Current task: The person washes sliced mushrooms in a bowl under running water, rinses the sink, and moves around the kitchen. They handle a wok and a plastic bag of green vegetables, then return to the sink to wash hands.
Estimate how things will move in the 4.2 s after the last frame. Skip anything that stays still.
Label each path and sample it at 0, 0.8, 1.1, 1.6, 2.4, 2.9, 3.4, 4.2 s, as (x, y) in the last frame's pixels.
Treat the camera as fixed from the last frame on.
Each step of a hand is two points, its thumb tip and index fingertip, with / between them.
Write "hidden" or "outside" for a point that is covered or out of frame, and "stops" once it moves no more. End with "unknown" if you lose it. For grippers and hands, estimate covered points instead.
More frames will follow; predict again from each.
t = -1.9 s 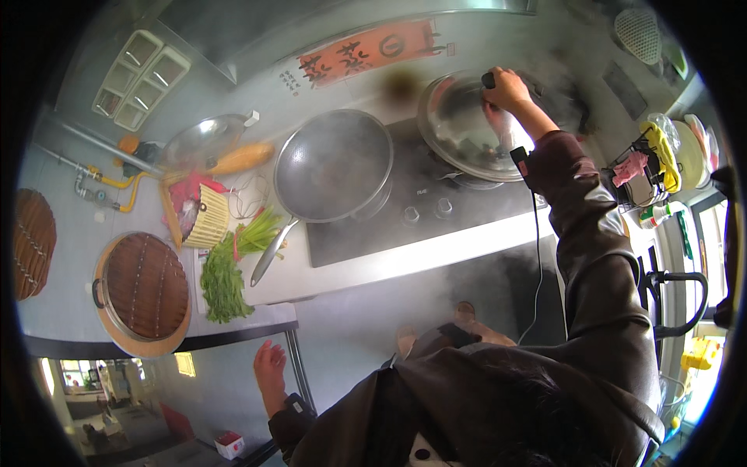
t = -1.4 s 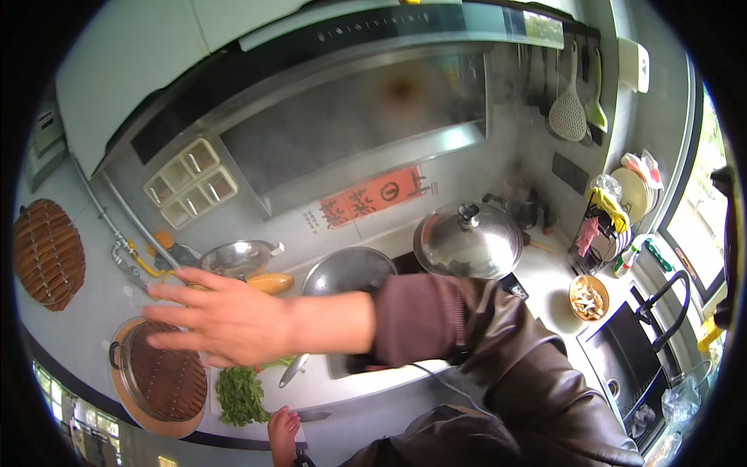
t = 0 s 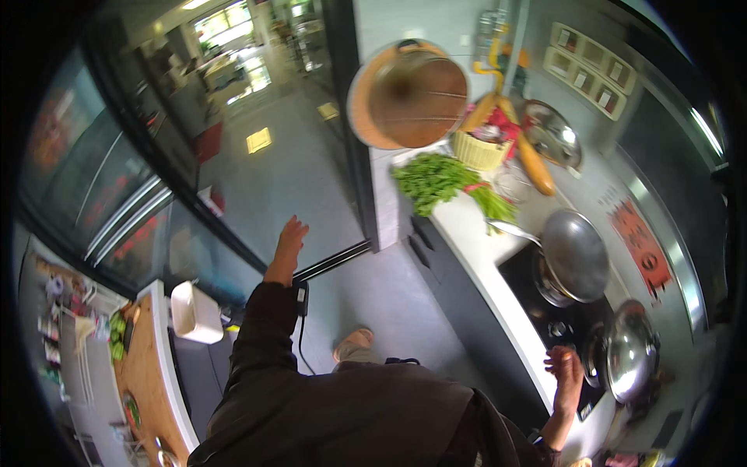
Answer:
black-framed sliding glass door: (117, 216) (122, 165) (125, 158) (156, 138) (253, 99) (279, 87) (307, 92) hidden
left hand: (309, 232)/(298, 215) (201, 194)/(186, 196) (200, 195)/(189, 194) (224, 188)/(216, 182) (289, 143)/(290, 136) (328, 126)/(331, 119) (338, 129)/(341, 116) (395, 200)/(400, 203)
right hand: (569, 354)/(557, 350) (376, 224)/(375, 225) (374, 231)/(373, 233) (367, 233)/(367, 235) (390, 285)/(394, 284) (392, 304)/(396, 303) (394, 298)/(397, 298) (435, 416)/(440, 412)

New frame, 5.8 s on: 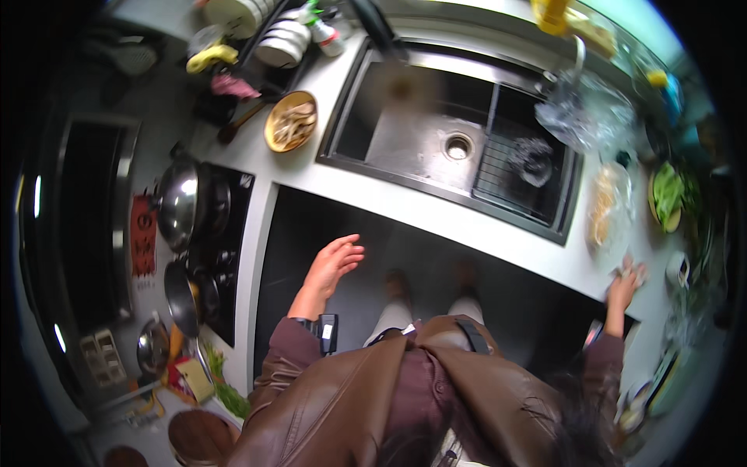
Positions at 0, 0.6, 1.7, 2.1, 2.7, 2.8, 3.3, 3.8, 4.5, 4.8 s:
steel wok with long handle: (181, 299) (181, 299) (181, 299) (181, 299) (184, 305) (186, 314) (226, 320) (317, 236) (306, 207) (292, 204)
white and pink dishcloth: (628, 276) (302, 221) (180, 295) (178, 331) (184, 348) (189, 350) (271, 373) (450, 405) (451, 414) (441, 410)
left hand: (348, 243)/(355, 236) (285, 294)/(292, 285) (231, 276)/(234, 266) (206, 366)/(202, 363) (218, 361)/(219, 361) (222, 371)/(222, 371) (258, 406)/(257, 404) (301, 374)/(304, 371) (328, 351)/(324, 347) (324, 347)/(320, 343)
right hand: (619, 274)/(631, 260) (373, 195)/(373, 176) (223, 282)/(218, 275) (230, 294)/(239, 295) (246, 294)/(258, 298) (250, 297)/(262, 301) (327, 302)/(337, 306) (474, 319)/(470, 324) (484, 332)/(479, 335) (478, 327)/(474, 331)

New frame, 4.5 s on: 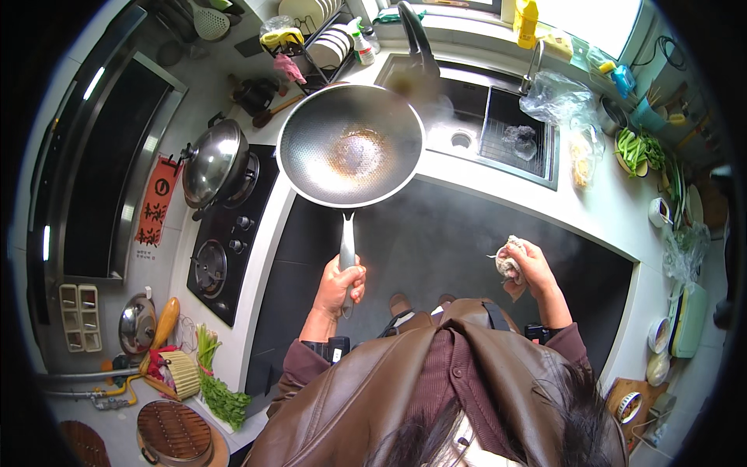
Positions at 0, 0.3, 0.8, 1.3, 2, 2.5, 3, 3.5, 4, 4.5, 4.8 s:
steel wok with long handle: (351, 145) (339, 143) (338, 139) (351, 141) (355, 161) (354, 149) (360, 149) (377, 154) (399, 144) (405, 119) (405, 108)
white and pink dishcloth: (510, 264) (505, 261) (502, 259) (505, 260) (497, 265) (503, 268) (503, 267) (502, 259) (503, 248) (496, 218) (488, 211)
left hand: (362, 268)/(358, 266) (358, 266)/(353, 265) (354, 263)/(351, 261) (358, 263)/(359, 259) (351, 278)/(349, 276) (354, 269)/(348, 266) (353, 265)/(349, 261) (355, 262)/(356, 259) (366, 244)/(370, 240) (359, 195)/(363, 193) (356, 178)/(359, 177)
right hand: (507, 246)/(503, 255) (502, 242)/(499, 251) (499, 240)/(497, 248) (502, 241)/(499, 249) (495, 247)/(492, 256) (502, 252)/(497, 260) (501, 250)/(497, 259) (501, 244)/(498, 252) (502, 230)/(497, 239) (497, 201)/(492, 209) (489, 192)/(485, 200)

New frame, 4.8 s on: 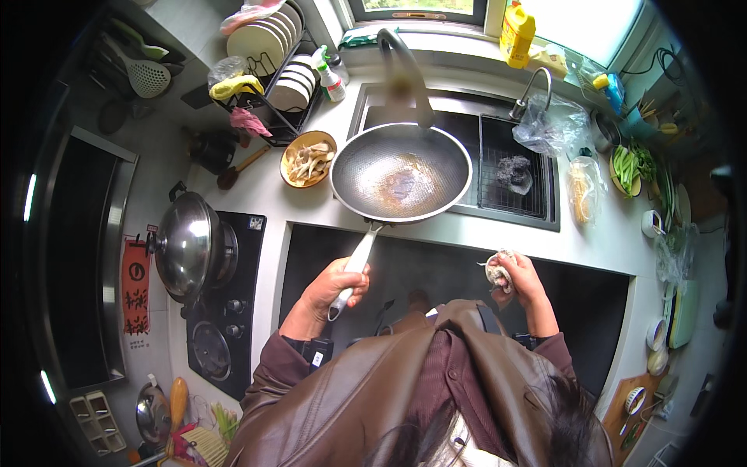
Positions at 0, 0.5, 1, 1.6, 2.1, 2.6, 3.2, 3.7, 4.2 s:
steel wok with long handle: (402, 172) (397, 183) (370, 248) (241, 392) (190, 367) (191, 354) stops
white and pink dishcloth: (500, 274) (497, 261) (497, 263) (403, 285) (327, 313) (308, 302) (274, 293) (293, 286) (335, 288)
left hand: (365, 279)/(367, 274) (381, 302)/(380, 297) (402, 370)/(399, 365) (311, 450)/(310, 445) (235, 412)/(235, 410) (244, 395)/(246, 395) (240, 435)/(240, 432) (204, 416)/(212, 407) (232, 378)/(243, 371)
right hand: (499, 254)/(495, 262) (493, 242)/(491, 251) (479, 245)/(483, 256) (378, 275)/(386, 281) (308, 303)/(317, 306) (289, 292)/(297, 296) (258, 292)/(261, 290) (282, 281)/(281, 284) (321, 282)/(321, 282)

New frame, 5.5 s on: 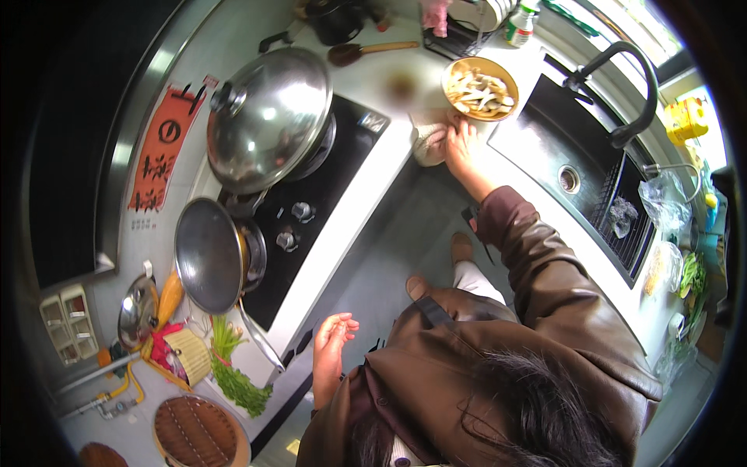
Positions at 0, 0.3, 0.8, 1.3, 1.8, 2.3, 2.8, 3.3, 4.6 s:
white and pink dishcloth: (430, 142) (491, 182) (606, 288) (543, 259) (586, 358) (595, 375) (627, 350) (622, 353) (656, 322)
small clear bag of yellowish food: (662, 270) (662, 270) (662, 270) (662, 270) (662, 270) (654, 256) (670, 216) (663, 194) (683, 210)
left hand: (341, 322)/(348, 315) (383, 260)/(389, 257) (471, 207)/(473, 209) (498, 219)/(499, 223) (616, 272)/(617, 250) (639, 282)/(648, 260) (652, 228)/(663, 215) (657, 186)/(667, 191) (647, 256)/(639, 252)
right hand: (449, 140)/(451, 129) (508, 204)/(513, 188) (607, 296)/(610, 296) (556, 267)/(557, 247) (589, 363)/(588, 357) (595, 383)/(596, 378) (626, 359)/(627, 355) (623, 361)/(622, 359) (643, 328)/(652, 322)

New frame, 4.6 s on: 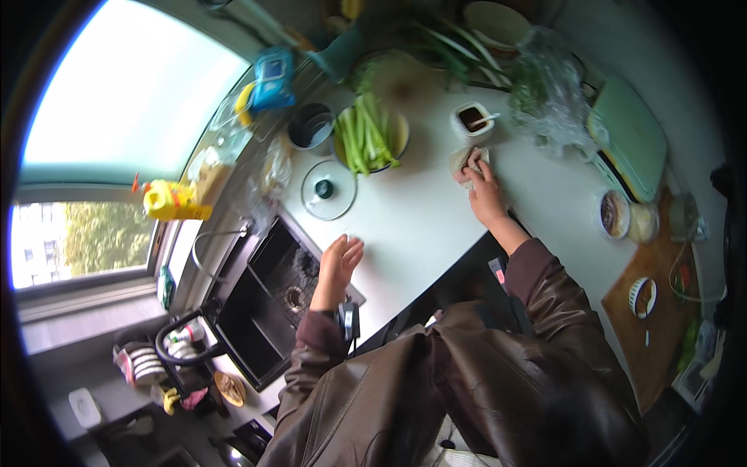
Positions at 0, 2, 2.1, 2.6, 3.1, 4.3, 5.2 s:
white and pink dishcloth: (469, 165) (541, 182) stops
clear plastic bag of green vegetables: (551, 96) (556, 85) (556, 85) (556, 88) (533, 82) (560, 91) (542, 105)
left hand: (344, 237)/(348, 234) (412, 214)/(417, 210) (418, 209)/(423, 205) (516, 84)/(515, 89) (503, 48)/(505, 49) (512, 102)/(511, 95) (501, 86)/(498, 73)
right hand: (476, 192)/(468, 172) (542, 117)/(535, 103) (540, 118)/(532, 101) (524, 130)/(515, 103) (537, 112)/(542, 113) (587, 144)/(576, 116) (576, 149)/(576, 140)

